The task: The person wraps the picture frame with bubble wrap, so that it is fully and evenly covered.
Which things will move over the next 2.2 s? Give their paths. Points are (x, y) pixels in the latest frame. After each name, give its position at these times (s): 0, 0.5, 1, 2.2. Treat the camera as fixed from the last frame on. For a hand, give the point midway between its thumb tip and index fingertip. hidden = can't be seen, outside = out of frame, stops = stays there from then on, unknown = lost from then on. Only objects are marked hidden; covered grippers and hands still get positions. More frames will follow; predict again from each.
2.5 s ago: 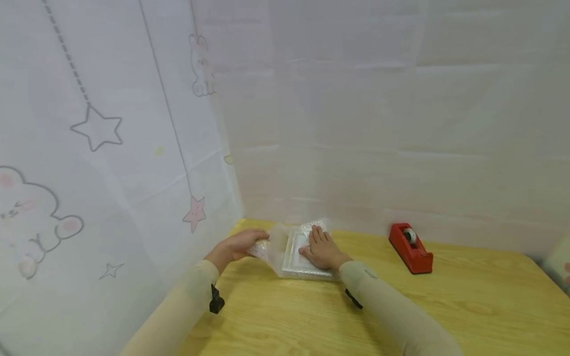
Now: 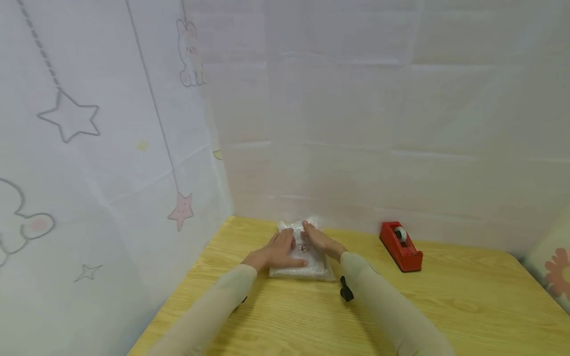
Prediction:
right hand: (296, 225) (297, 221) (297, 220) (320, 227)

